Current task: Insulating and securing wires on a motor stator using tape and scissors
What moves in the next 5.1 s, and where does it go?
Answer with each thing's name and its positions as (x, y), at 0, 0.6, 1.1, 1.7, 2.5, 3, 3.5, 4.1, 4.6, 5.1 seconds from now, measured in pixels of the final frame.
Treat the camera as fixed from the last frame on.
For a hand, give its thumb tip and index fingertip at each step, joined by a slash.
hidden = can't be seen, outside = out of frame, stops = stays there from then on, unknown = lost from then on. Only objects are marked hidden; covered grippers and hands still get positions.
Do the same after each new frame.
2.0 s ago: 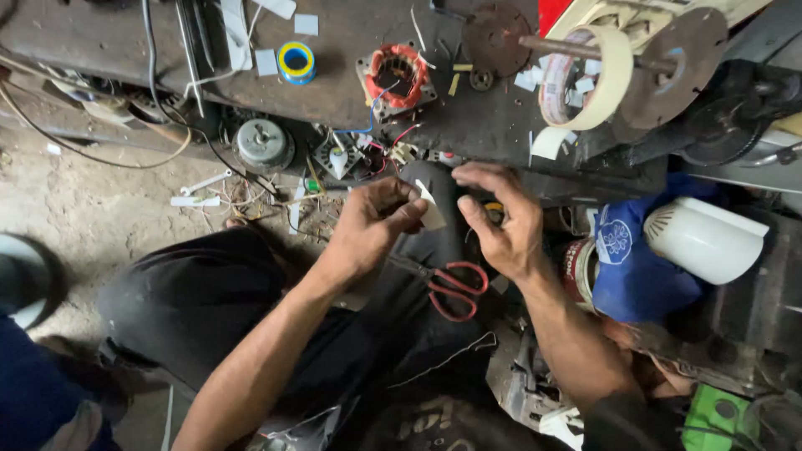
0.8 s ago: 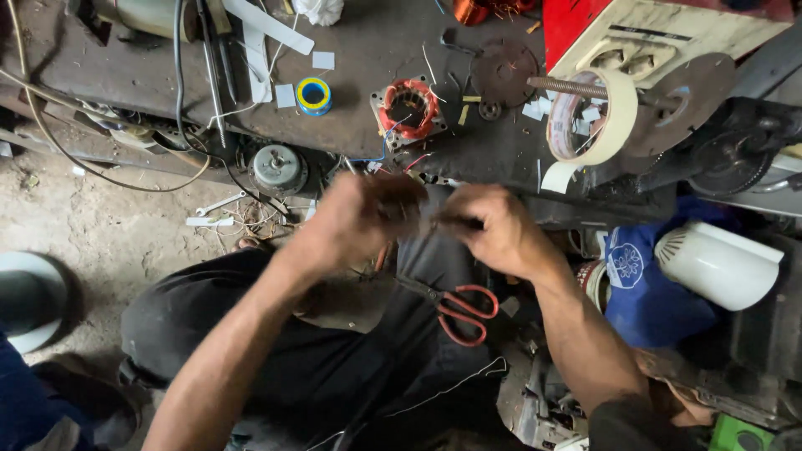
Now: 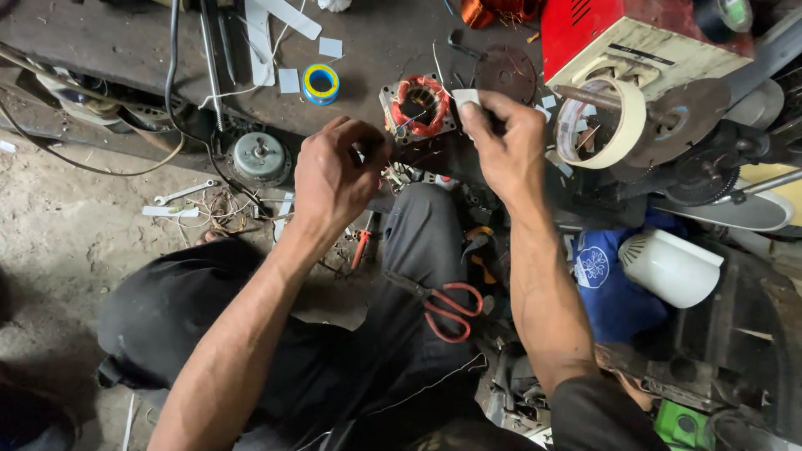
short piece of masking tape: (466, 101) (451, 113) (450, 127) (461, 119) (459, 123) (452, 129) (457, 123) (451, 141) (462, 125) (455, 117)
left hand: (388, 152)/(380, 148) (436, 112)/(430, 61) (431, 153)/(437, 117) (435, 145)/(433, 133) (439, 137)/(435, 125) (437, 133)/(431, 124) (443, 108)/(428, 131) (435, 134)/(435, 132) (449, 148)/(435, 141) (439, 137)/(430, 128)
right hand: (465, 109)/(463, 104) (451, 124)/(450, 114) (450, 136)/(446, 122) (459, 130)/(460, 125) (461, 135)/(461, 121) (447, 148)/(443, 129) (453, 134)/(452, 121) (468, 137)/(447, 118) (464, 138)/(487, 116) (453, 137)/(453, 121)

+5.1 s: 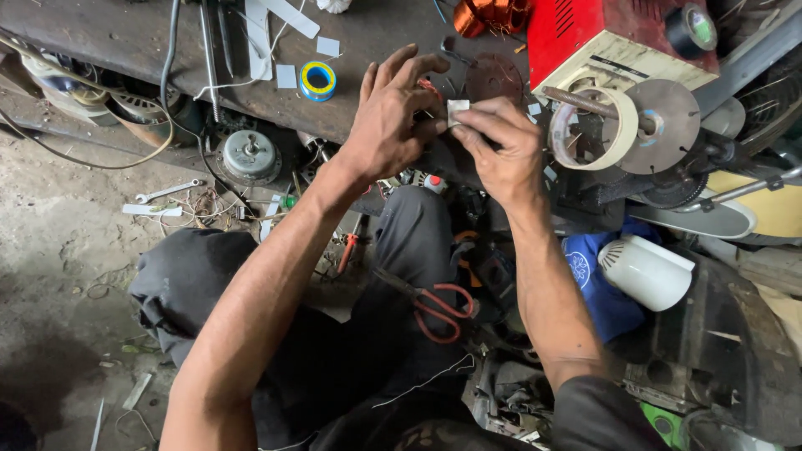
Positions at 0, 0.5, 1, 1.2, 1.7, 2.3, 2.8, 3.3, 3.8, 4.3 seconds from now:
short piece of masking tape: (457, 111) (455, 123) (457, 131) (461, 117) (454, 107) (455, 123) (461, 111) (452, 118) stops
right hand: (455, 130)/(456, 115) (458, 124)/(464, 123) (466, 130)/(460, 114) (466, 129)/(476, 107) (458, 126)/(457, 116) (465, 124)/(458, 111) (462, 126)/(462, 116) (454, 123)/(454, 108) (474, 117)/(466, 87) (459, 125)/(458, 117)

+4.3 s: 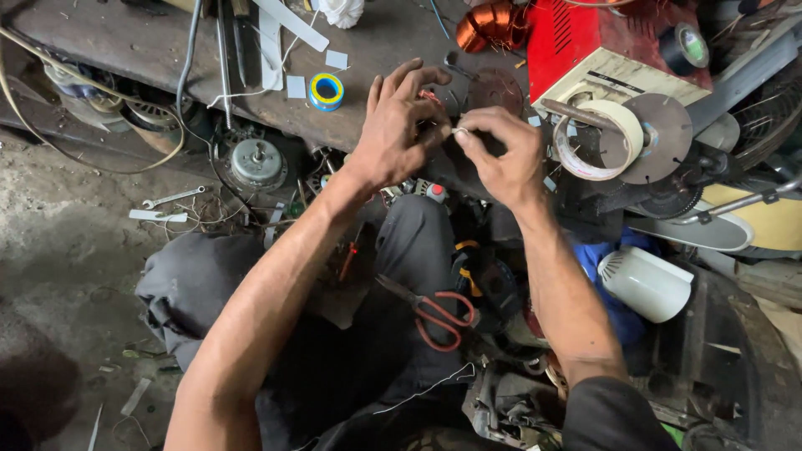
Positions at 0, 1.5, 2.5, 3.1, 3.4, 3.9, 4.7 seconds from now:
red-handled scissors: (427, 311) (427, 311) (431, 309) (441, 317) (441, 318) (552, 294) (515, 275)
roll of masking tape: (598, 139) (598, 139) (598, 139) (598, 139) (604, 141) (618, 153) (597, 142)
short piece of masking tape: (459, 132) (457, 124) (455, 98) stops
short piece of masking tape: hidden hidden hidden hidden hidden (559, 203) (470, 222)
left hand: (445, 137)/(440, 132) (438, 100)/(417, 109) (439, 92)/(434, 68) (562, 172)/(553, 155) (568, 170)/(567, 166) (546, 216)/(544, 222) (458, 232)/(456, 241)
right hand: (462, 138)/(461, 130) (455, 132)/(461, 127) (440, 326)/(442, 296) (436, 330)/(444, 320) (434, 329)/(446, 322) (529, 311)/(538, 298) (515, 306)/(522, 291)

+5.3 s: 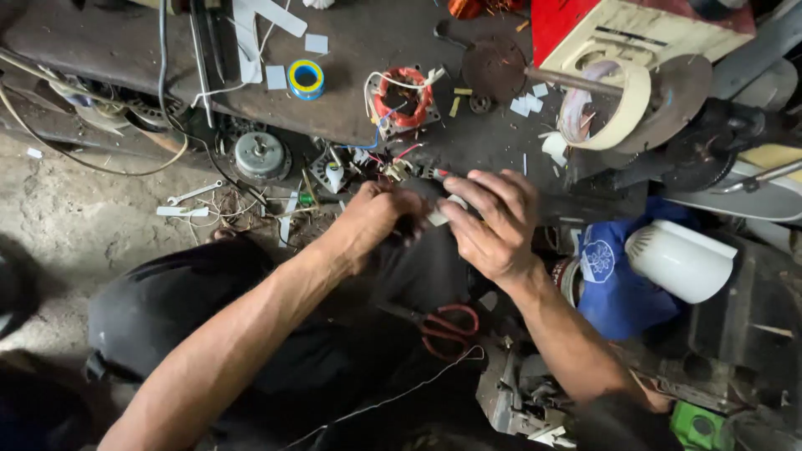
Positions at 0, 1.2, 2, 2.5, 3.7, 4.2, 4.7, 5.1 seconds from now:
short piece of masking tape: (446, 210) (431, 94) (438, 94) (449, 97) (444, 104) (443, 103) (437, 102) (436, 97)
left hand: (428, 212)/(426, 221) (398, 135)/(389, 100) (416, 140)/(426, 99) (427, 121)/(420, 115) (435, 117)/(421, 115) (432, 111)/(426, 106) (427, 110)/(419, 109) (426, 108)/(418, 105)
right hand: (444, 205)/(436, 203) (418, 108)/(420, 101) (423, 111)/(424, 104) (434, 107)/(435, 106) (435, 124)/(438, 106) (434, 122)/(441, 102) (428, 124)/(434, 102) (436, 115)/(435, 96)

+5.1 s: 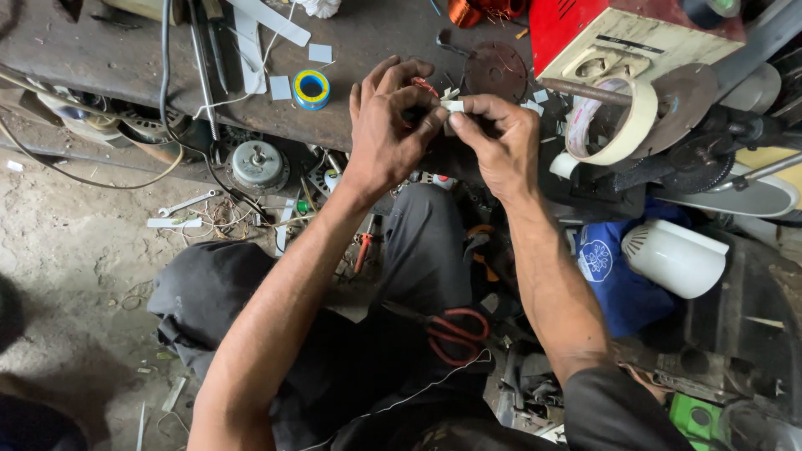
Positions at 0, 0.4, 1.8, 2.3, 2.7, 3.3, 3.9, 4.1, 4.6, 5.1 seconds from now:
short piece of masking tape: (452, 108) (453, 118) (458, 121) (460, 107) (452, 125) (451, 129) (458, 112) (450, 121) stops
right hand: (453, 124)/(452, 107) (452, 129)/(453, 113) (450, 125)/(454, 117) (456, 128)/(464, 120) (458, 126)/(457, 122) (458, 128)/(454, 116) (456, 127)/(465, 125) (451, 127)/(453, 114) (466, 128)/(460, 111) (451, 127)/(455, 117)

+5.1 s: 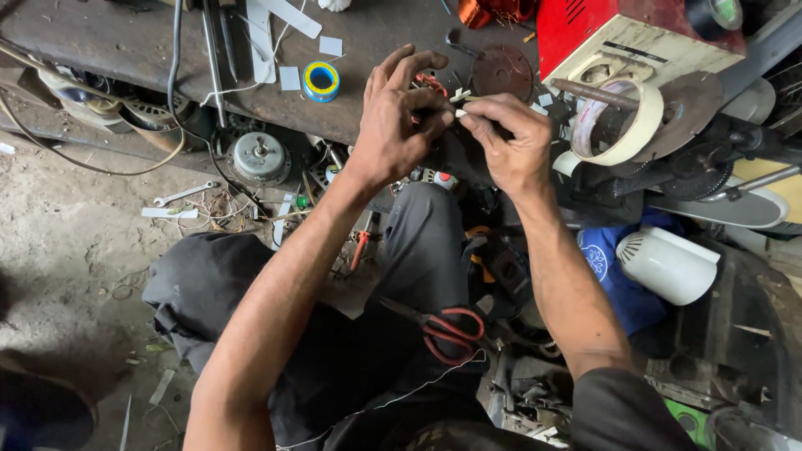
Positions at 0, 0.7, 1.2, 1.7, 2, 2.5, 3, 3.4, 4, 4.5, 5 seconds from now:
red-handled scissors: (437, 326) (437, 326) (437, 326) (437, 326) (437, 326) (437, 326) (437, 326) (437, 326) (452, 321) (548, 294) (610, 237)
short piece of masking tape: (460, 113) (459, 116) (463, 106) (458, 104) (457, 103) (462, 108) (456, 100) (454, 93) stops
thin blue lead wire: hidden hidden hidden (440, 131) (442, 138) (441, 152) (427, 110) (418, 97) stops
left hand: (448, 125)/(447, 118) (438, 149)/(422, 125) (399, 151)/(405, 124) (428, 166)/(418, 142) (419, 174)/(422, 164) (388, 171)/(387, 173) (377, 122)/(387, 125) (369, 110)/(376, 90) (509, 160)/(504, 157) (571, 185)/(559, 192) (530, 215)/(523, 221)
right hand: (461, 119)/(466, 109) (458, 126)/(467, 117) (470, 108)/(465, 105) (463, 102)/(460, 108) (464, 104)/(459, 110) (470, 104)/(464, 108) (459, 108)/(466, 100) (477, 139)/(476, 124) (459, 345)/(460, 318) (531, 322)/(540, 304) (630, 260)/(604, 246)

